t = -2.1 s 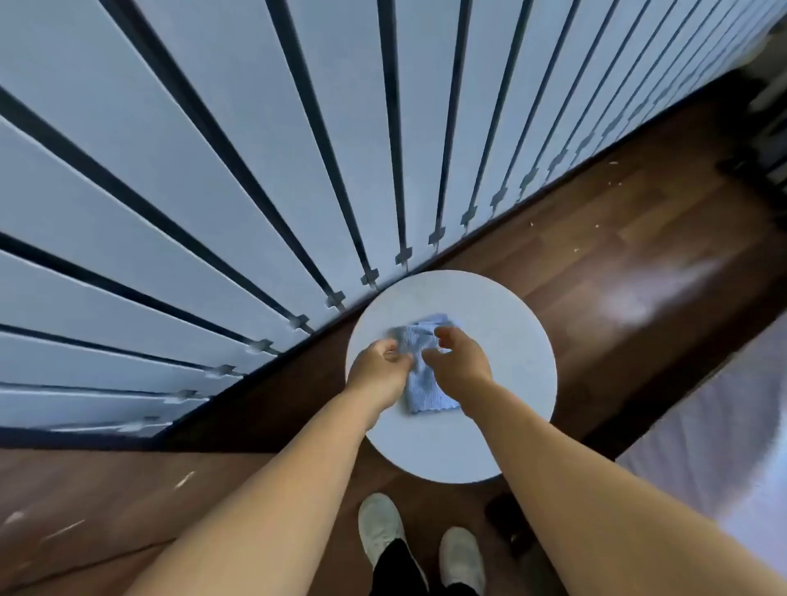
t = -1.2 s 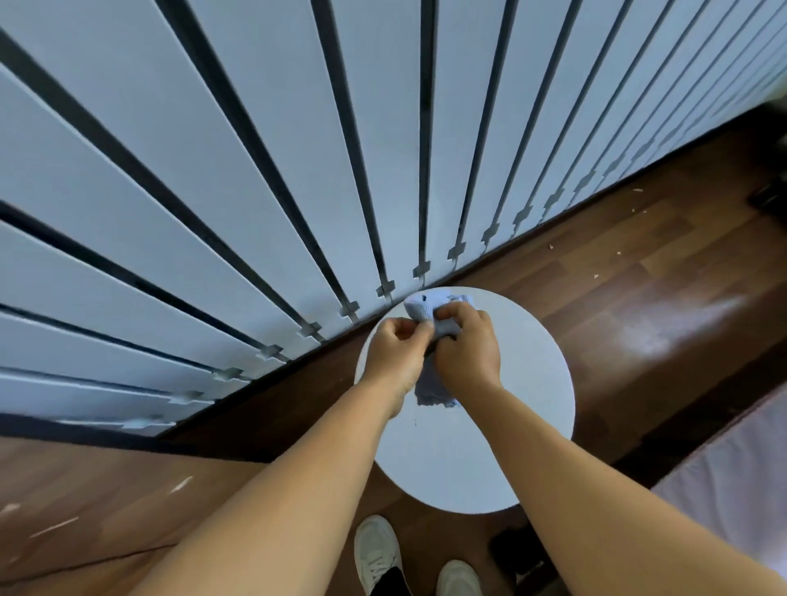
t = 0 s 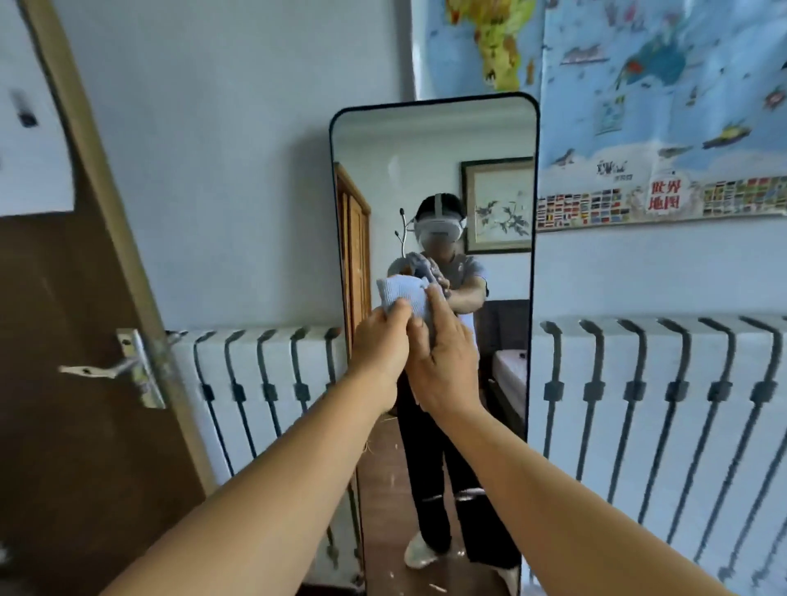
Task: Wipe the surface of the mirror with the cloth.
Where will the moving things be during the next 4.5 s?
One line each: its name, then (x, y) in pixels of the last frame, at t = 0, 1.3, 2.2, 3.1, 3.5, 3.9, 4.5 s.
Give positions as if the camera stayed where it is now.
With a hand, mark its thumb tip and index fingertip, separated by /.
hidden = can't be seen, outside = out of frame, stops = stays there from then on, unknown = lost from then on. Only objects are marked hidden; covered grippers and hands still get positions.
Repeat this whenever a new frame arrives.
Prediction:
light blue cloth: (406, 296) (362, 124) (459, 129) (345, 196) (406, 185) (509, 183) (492, 219)
left hand: (405, 300)/(420, 314) (329, 187)/(346, 182) (343, 197)/(340, 200) (328, 192)/(345, 202) (333, 202)/(355, 203) (344, 212)/(342, 219) (341, 218)/(339, 227)
right hand: (414, 317)/(431, 281) (369, 137)/(372, 110) (463, 133)/(474, 110) (334, 219)/(337, 196) (404, 197)/(411, 179) (520, 188)/(529, 168) (499, 225)/(511, 207)

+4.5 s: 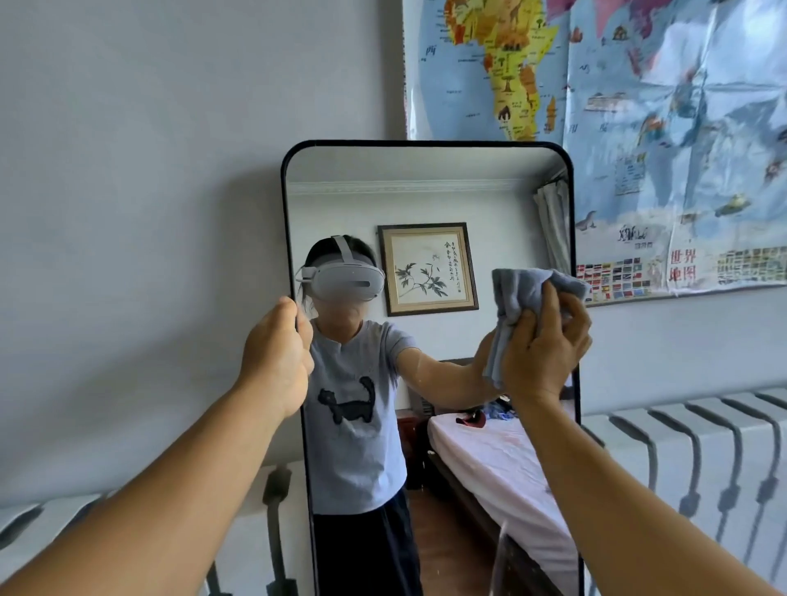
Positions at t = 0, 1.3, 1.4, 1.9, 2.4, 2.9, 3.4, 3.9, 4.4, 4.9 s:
light blue cloth: (526, 301) (551, 373) (551, 379) (336, 438) (308, 347) (324, 397) (333, 471) (423, 437) (549, 421) (428, 467)
left hand: (294, 303)/(295, 321) (304, 382)/(308, 404) (306, 387)/(309, 413) (292, 413)/(317, 430) (259, 412)/(316, 422) (257, 405)/(322, 423) (250, 420)/(326, 428) (312, 453)/(329, 453) (307, 471)/(317, 474) (275, 481)/(327, 469)
right hand: (531, 309)/(543, 283) (556, 381)/(562, 356) (557, 389)/(561, 363) (325, 462)/(322, 437) (304, 367)/(304, 331) (320, 423)/(312, 399) (321, 502)/(316, 478) (428, 460)/(428, 430) (550, 432)/(555, 409) (430, 492)/(432, 463)

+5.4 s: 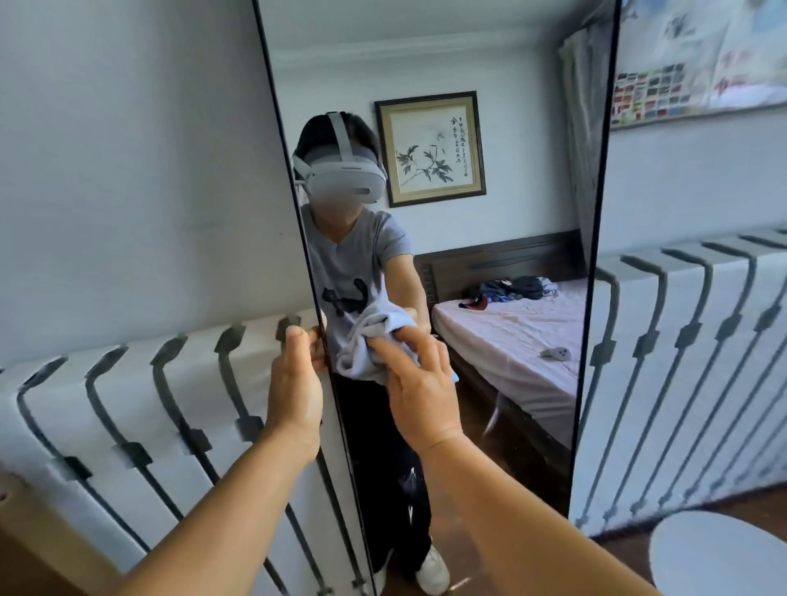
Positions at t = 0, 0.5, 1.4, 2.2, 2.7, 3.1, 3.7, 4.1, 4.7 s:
light blue cloth: (375, 335) (547, 326) (419, 369) (471, 412) (420, 444) (516, 457) (354, 428) (366, 479) (371, 491)
left hand: (292, 325)/(321, 322) (324, 374)/(340, 366) (329, 411)/(353, 427) (343, 450)/(338, 432) (349, 465)/(352, 464) (342, 492)/(356, 495) (316, 503)/(352, 469) (312, 494)/(353, 473) (312, 494)/(356, 476)
right hand: (383, 361)/(371, 336) (545, 341)/(559, 312) (428, 390)/(420, 361) (473, 424)/(474, 399) (417, 464)/(419, 434) (508, 472)/(526, 436) (353, 443)/(340, 422) (365, 499)/(354, 478) (375, 510)/(359, 497)

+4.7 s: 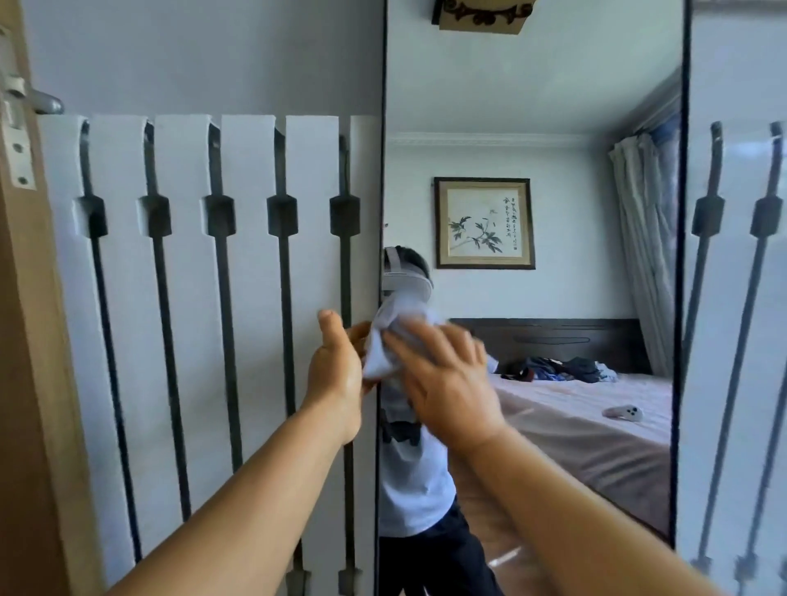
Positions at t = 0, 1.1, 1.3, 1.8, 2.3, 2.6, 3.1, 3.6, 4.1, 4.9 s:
light blue cloth: (401, 332) (442, 390) (394, 406) (631, 392) (457, 424) (403, 448) (613, 447) (409, 421) (419, 525) (555, 498)
left hand: (329, 308)/(384, 323) (370, 321)/(398, 347) (362, 319)/(388, 338) (380, 359)/(390, 374) (377, 358)/(382, 367) (382, 381)/(392, 395) (379, 443)/(390, 441) (355, 438)/(390, 457) (345, 488)/(390, 498) (369, 515)/(395, 536)
right hand: (401, 370)/(386, 330) (427, 424)/(430, 383) (385, 436)/(377, 398) (626, 413)/(643, 382) (445, 454)/(453, 420) (402, 476)/(402, 442) (605, 461)/(628, 430) (390, 446)/(389, 415) (399, 552)/(388, 523) (540, 516)/(555, 486)

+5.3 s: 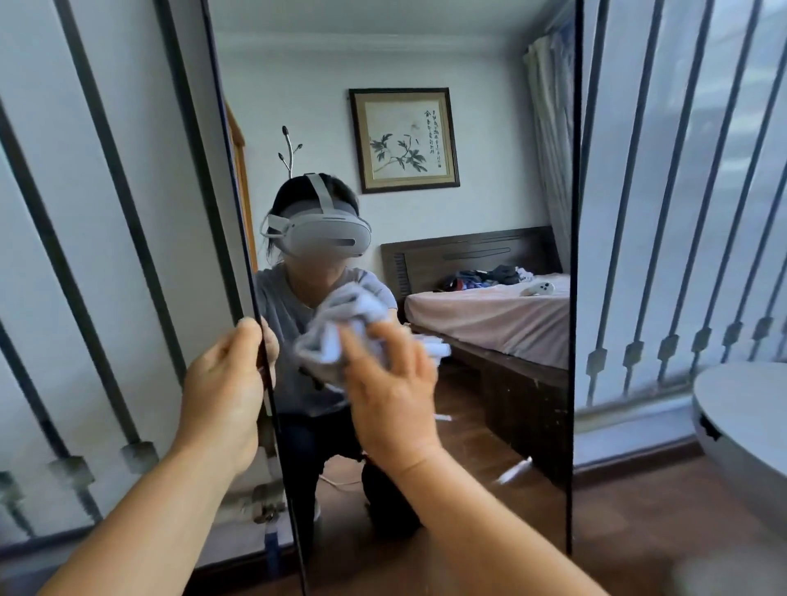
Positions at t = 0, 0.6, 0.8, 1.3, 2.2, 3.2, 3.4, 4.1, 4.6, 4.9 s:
light blue cloth: (350, 331) (479, 341) (333, 410) (433, 390) (328, 487) (419, 456) (319, 518) (384, 355) (335, 503) (327, 431)
left hand: (257, 320)/(282, 341) (263, 346)/(280, 374) (264, 359)/(287, 380) (272, 408)/(300, 418) (272, 416)/(300, 422) (261, 447)/(302, 442) (255, 447)/(297, 442) (241, 426)/(284, 409) (232, 428)/(286, 414) (236, 446)/(295, 439)
right hand: (346, 362)/(341, 324) (464, 357)/(483, 330) (317, 447)/(320, 405) (426, 415)/(434, 384) (308, 528)/(301, 491) (410, 490)/(415, 454) (302, 566)/(284, 536) (382, 388)/(375, 349) (331, 544)/(292, 524) (331, 463)/(296, 438)

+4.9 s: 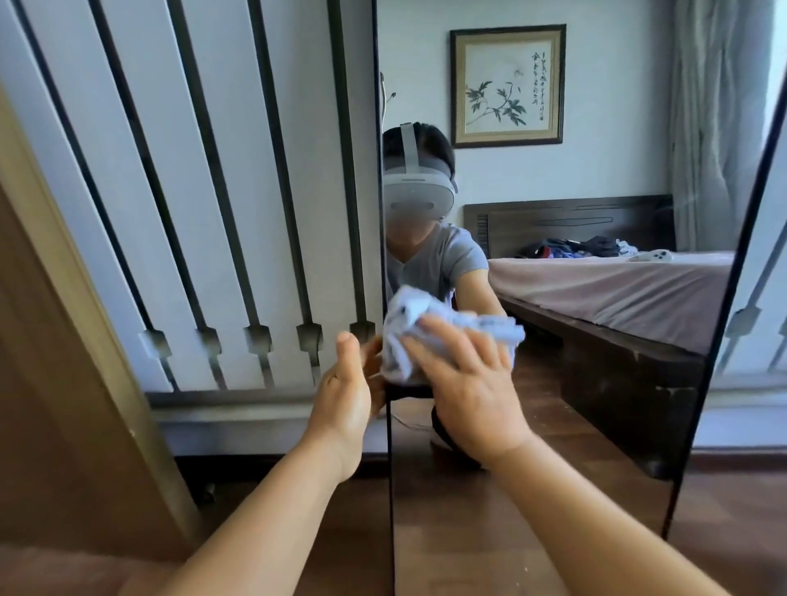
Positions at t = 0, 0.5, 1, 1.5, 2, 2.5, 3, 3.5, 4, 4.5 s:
light blue cloth: (433, 331) (433, 445) (673, 380) (611, 386) (531, 464) (522, 466) (467, 462) (519, 433) (561, 476) (545, 536)
left hand: (347, 330)/(398, 336) (353, 379)/(403, 395) (387, 400)/(403, 401) (383, 396)/(411, 403) (381, 395)/(412, 406) (383, 418)/(405, 420) (384, 417)/(399, 421) (384, 431)/(394, 427) (390, 467)/(400, 464) (389, 488)/(387, 478)
right hand: (433, 362)/(403, 332) (416, 472)/(395, 457) (665, 399)/(695, 371) (607, 417)/(622, 383) (522, 489)/(531, 466) (510, 490)/(522, 474) (470, 492)/(458, 466) (501, 470)/(516, 433) (558, 504)/(565, 486) (524, 551)/(547, 538)

